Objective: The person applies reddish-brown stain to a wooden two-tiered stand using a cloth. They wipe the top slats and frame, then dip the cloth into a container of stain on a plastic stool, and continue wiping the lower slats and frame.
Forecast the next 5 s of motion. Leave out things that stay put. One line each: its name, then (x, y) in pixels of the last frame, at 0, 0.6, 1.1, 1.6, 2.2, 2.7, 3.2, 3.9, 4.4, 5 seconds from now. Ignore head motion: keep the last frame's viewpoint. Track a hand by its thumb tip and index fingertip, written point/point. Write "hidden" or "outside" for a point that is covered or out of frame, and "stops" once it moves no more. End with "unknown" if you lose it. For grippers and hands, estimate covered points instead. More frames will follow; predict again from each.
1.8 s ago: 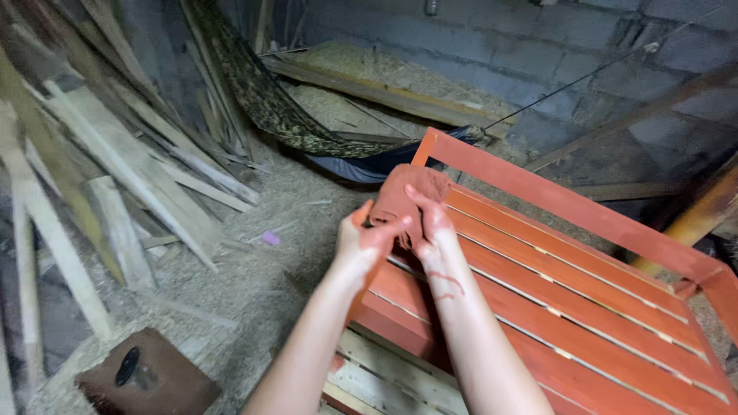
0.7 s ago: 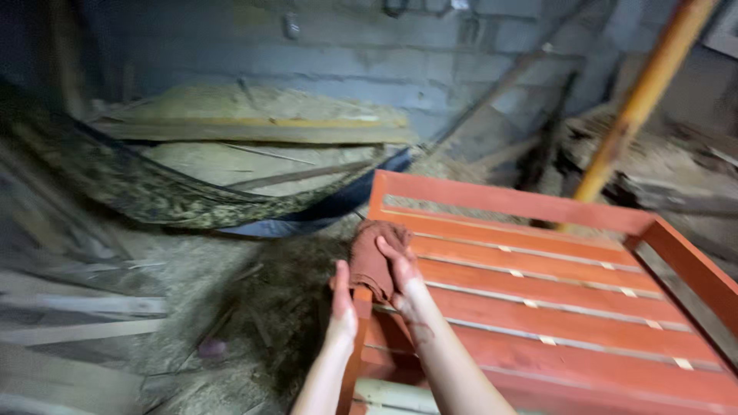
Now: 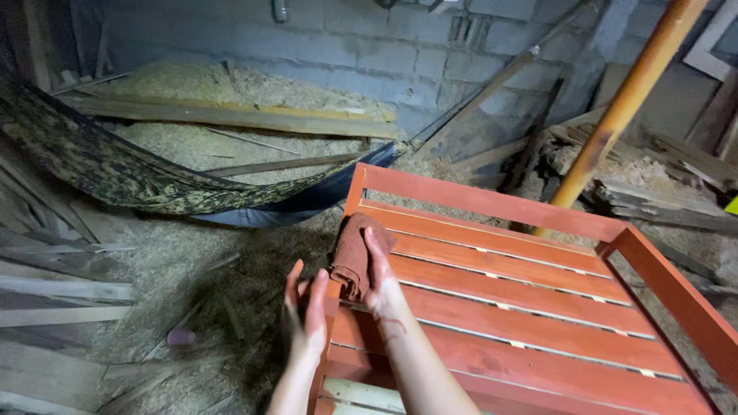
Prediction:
reddish-brown stained cloth: (357, 254) (397, 249) (421, 206) (418, 233) (498, 329) (529, 360) (536, 355) (531, 339) (522, 339) (522, 339)
slatted wooden tiered stand: (502, 311) (502, 311) (502, 311) (502, 311) (502, 311) (502, 311) (502, 311) (502, 311) (502, 311) (462, 297)
left hand: (320, 270)/(301, 257) (378, 295)/(354, 263) (395, 205)/(382, 185) (335, 186)/(322, 168) (451, 310)/(455, 303) (474, 331)/(480, 323) (500, 338)/(505, 320) (545, 359)/(544, 332) (539, 394)/(525, 401) (528, 382)/(506, 382)
right hand: (365, 220)/(344, 221) (388, 232)/(386, 225) (419, 170)/(407, 168) (424, 202)/(412, 202) (499, 309)/(515, 300) (529, 331)/(566, 330) (544, 325)/(560, 324) (581, 338)/(603, 327) (603, 384)/(627, 406) outside/(598, 409)

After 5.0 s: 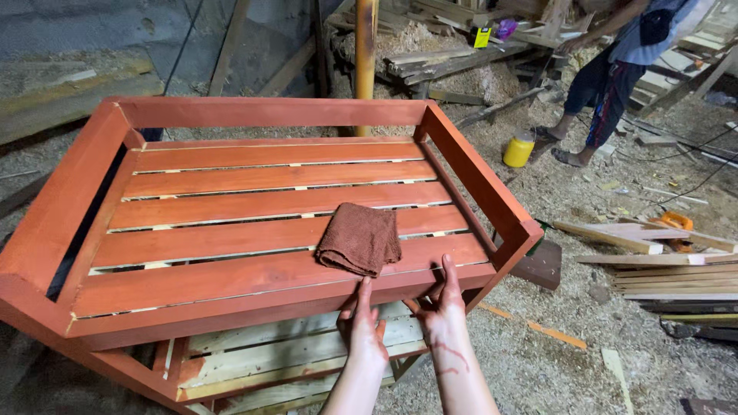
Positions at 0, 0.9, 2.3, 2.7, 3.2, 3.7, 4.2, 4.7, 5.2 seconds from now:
reddish-brown stained cloth: (360, 239) (360, 239) (360, 239) (402, 254) (411, 258) (287, 270) (145, 276) (278, 266) (420, 274)
slatted wooden tiered stand: (277, 236) (292, 221) (313, 280) stops
left hand: (370, 277)/(360, 283) (389, 257)/(375, 276) (403, 337)/(391, 353) (338, 308)/(319, 307) (292, 284)/(270, 277) (196, 291)/(175, 283) (115, 349)/(89, 335) (242, 317)/(232, 306) (346, 299)/(343, 285)
right hand: (447, 254)/(430, 258) (446, 257)/(444, 258) (432, 285)/(461, 268) (352, 277)/(389, 229) (387, 254)/(403, 228) (252, 267)/(262, 230) (110, 249)/(132, 229) (259, 297)/(295, 232) (400, 295)/(441, 266)

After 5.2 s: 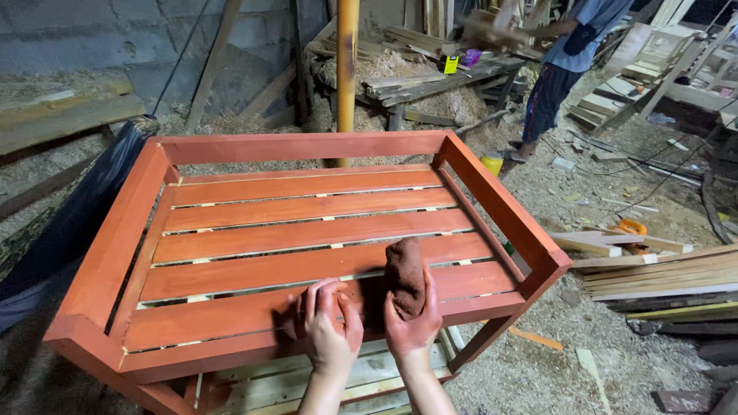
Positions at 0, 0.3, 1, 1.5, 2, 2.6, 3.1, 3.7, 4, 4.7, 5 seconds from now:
reddish-brown stained cloth: (405, 277) (390, 279) (398, 265) (373, 252) (367, 245) (368, 246) (363, 251) (367, 250) (398, 261) (386, 269) (261, 291)
left hand: (343, 296)/(340, 284) (356, 292)/(353, 283) (349, 244)/(348, 242) (350, 274)/(346, 261) (336, 281)/(343, 251) (347, 288)/(347, 248) (349, 281)/(350, 239) (349, 277)/(351, 243) (347, 299)/(349, 239) (290, 320)/(252, 288) (209, 342)/(176, 312)
right hand: (389, 293)/(424, 265) (379, 294)/(411, 264) (390, 280)/(417, 251) (373, 272)/(394, 235) (367, 269)/(383, 232) (366, 269)/(385, 234) (366, 270)/(382, 232) (369, 265)/(388, 226) (399, 275)/(416, 248) (369, 279)/(385, 246) (238, 306)/(243, 261)

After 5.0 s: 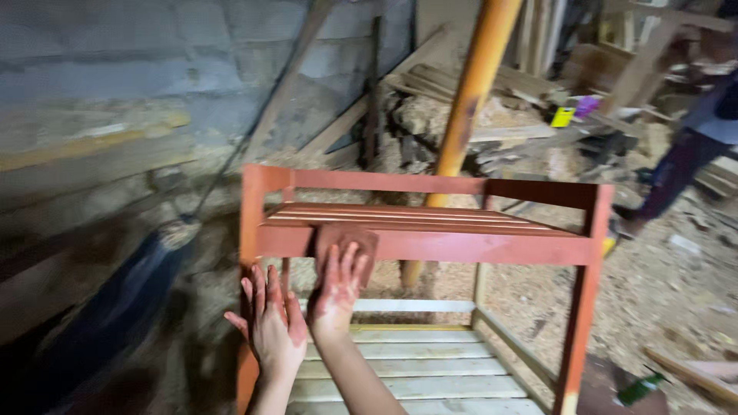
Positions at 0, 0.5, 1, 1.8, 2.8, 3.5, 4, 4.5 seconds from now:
reddish-brown stained cloth: (345, 252) (235, 246) (284, 232) (284, 245) (514, 273) (490, 275) (536, 292) (521, 290)
left hand: (292, 291)/(269, 262) (210, 302)/(188, 279) (227, 290)/(212, 264) (291, 285)/(277, 258) (464, 304)/(452, 269) (441, 301)/(426, 269) (469, 312)/(455, 278) (459, 308)/(443, 277)
right hand: (326, 261)/(333, 225) (220, 260)/(211, 229) (292, 242)/(303, 206) (278, 273)/(269, 237) (514, 307)/(507, 271) (478, 288)/(479, 254) (525, 307)/(532, 274) (515, 310)/(529, 276)

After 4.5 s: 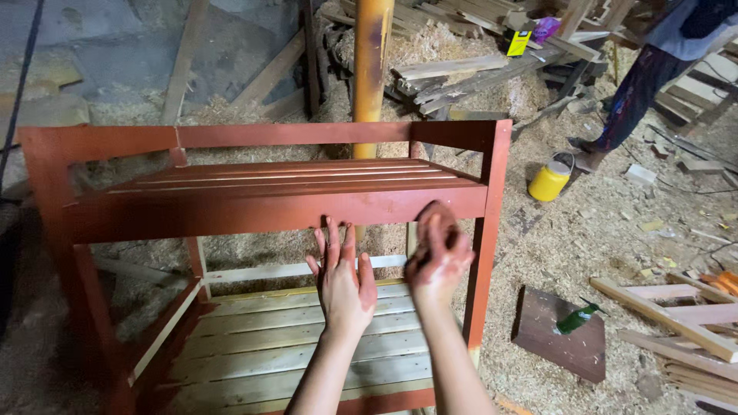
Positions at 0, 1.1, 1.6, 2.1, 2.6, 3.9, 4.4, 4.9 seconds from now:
reddish-brown stained cloth: (437, 231) (397, 229) (392, 222) (392, 221) (383, 210) (381, 218) (459, 239) (351, 224)
left hand: (365, 256)/(349, 224) (358, 235)/(345, 189) (352, 217)/(351, 191) (353, 216)/(352, 184) (348, 224)/(342, 194) (343, 237)/(334, 205) (341, 250)/(324, 201) (277, 279)/(265, 235)
right hand: (432, 251)/(442, 215) (388, 230)/(393, 205) (389, 234)/(388, 208) (394, 234)/(405, 201) (379, 223)/(387, 193) (425, 215)/(428, 212) (466, 214)/(490, 204) (345, 214)/(358, 206)

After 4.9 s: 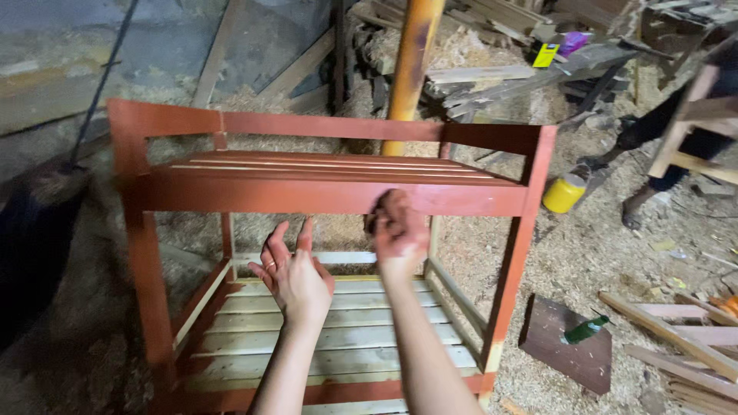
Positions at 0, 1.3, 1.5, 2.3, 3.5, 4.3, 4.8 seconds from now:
reddish-brown stained cloth: (390, 217) (189, 269) (221, 299) (283, 354) (270, 396) (231, 367) (197, 380)
left hand: (315, 264)/(308, 222) (159, 264)/(159, 245) (183, 270)/(196, 259) (270, 335)/(265, 327) (257, 334)/(247, 329) (178, 379)/(175, 351) (170, 411)/(164, 369)
right hand: (385, 207)/(398, 200) (156, 238)/(168, 220) (206, 276)/(210, 258) (283, 345)/(284, 315) (308, 360)/(261, 348) (232, 339)/(241, 324) (190, 384)/(211, 349)

